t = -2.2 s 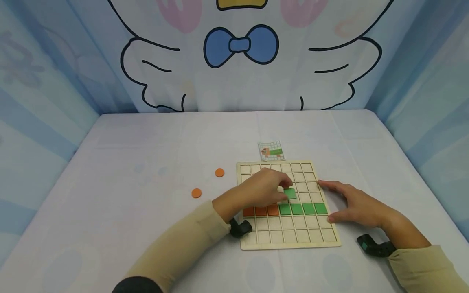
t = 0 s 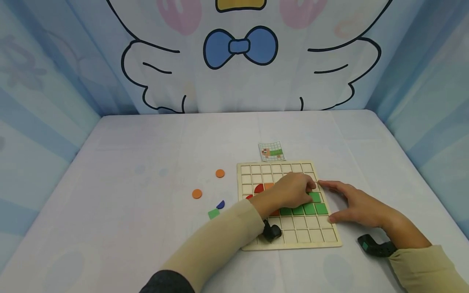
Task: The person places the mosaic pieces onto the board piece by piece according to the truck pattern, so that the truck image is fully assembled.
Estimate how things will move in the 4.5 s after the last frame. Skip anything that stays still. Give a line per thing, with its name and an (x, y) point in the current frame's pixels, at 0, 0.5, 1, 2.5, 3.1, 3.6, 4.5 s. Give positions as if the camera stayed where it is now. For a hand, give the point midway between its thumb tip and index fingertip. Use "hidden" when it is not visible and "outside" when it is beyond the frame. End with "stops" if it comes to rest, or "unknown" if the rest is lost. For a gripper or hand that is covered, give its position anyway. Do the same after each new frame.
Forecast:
left hand: (314, 193) (312, 194) (315, 198) (310, 189) (291, 194) (263, 196) (236, 221)

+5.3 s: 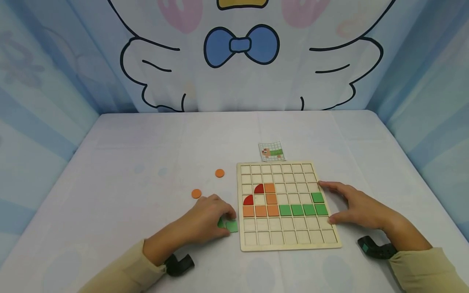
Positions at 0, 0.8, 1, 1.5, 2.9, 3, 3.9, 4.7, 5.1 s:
green square tile: (232, 226) (231, 217) (238, 209) (267, 201) (303, 199) (303, 199) (307, 200) stops
left hand: (234, 226) (233, 216) (240, 208) (266, 201) (305, 195) (306, 196) stops

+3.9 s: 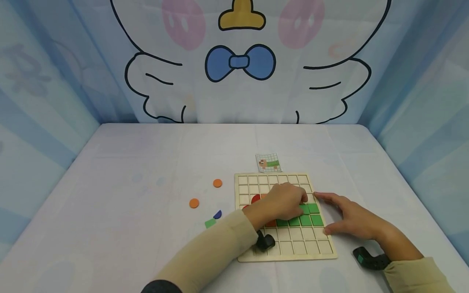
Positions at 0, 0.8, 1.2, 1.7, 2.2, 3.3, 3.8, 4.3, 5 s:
left hand: (304, 205) (305, 204) (305, 205) (306, 206) (307, 206) (302, 206) (294, 199) (262, 193) (225, 206)

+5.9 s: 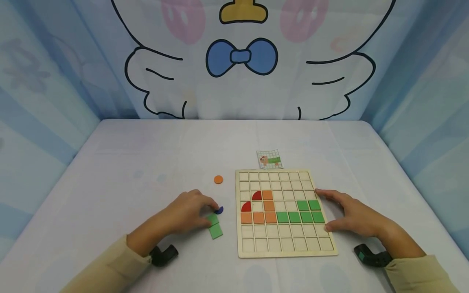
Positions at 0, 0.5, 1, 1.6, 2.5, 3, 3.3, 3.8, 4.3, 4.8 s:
green square tile: (213, 220) (213, 216) (211, 216) (213, 216) (237, 208) (257, 204) (268, 201) (283, 201) (288, 203) (292, 205)
left hand: (216, 218) (214, 217) (212, 217) (212, 216) (238, 207) (258, 203) (269, 200) (281, 198) (288, 200) (291, 202)

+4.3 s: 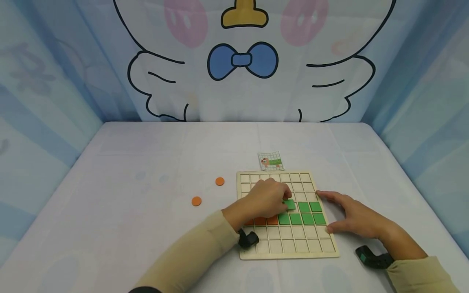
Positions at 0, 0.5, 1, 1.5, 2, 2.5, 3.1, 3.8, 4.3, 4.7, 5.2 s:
left hand: (289, 201) (292, 203) (293, 203) (295, 203) (285, 204) (259, 209) (234, 215) (220, 226) stops

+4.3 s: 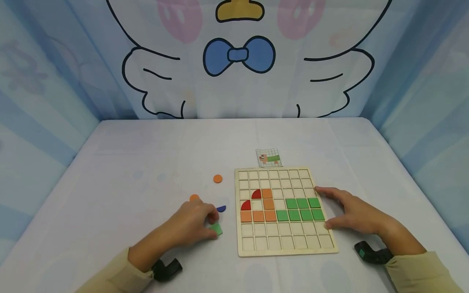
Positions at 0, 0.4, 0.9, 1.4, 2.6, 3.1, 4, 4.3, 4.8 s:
green square tile: (216, 230) (216, 227) (216, 226) (216, 228) (256, 201) (273, 202) (280, 204) stops
left hand: (219, 229) (219, 226) (219, 225) (219, 226) (260, 200) (276, 198) (281, 200) stops

